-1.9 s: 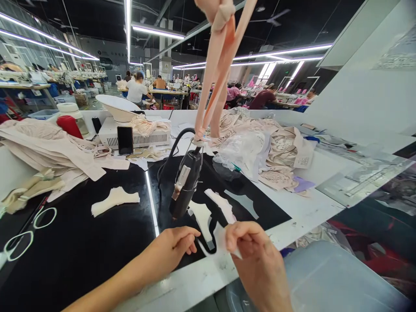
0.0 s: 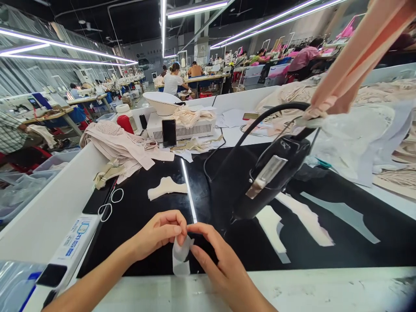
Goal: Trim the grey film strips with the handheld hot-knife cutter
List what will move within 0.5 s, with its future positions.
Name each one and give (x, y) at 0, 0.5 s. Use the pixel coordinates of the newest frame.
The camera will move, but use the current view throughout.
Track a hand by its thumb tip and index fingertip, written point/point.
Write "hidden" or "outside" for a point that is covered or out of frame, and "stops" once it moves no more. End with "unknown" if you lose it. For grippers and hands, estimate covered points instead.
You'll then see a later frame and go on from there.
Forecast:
translucent grey film strip: (181, 255) (178, 242)
right hand: (195, 242)/(187, 230) (196, 234)/(191, 238)

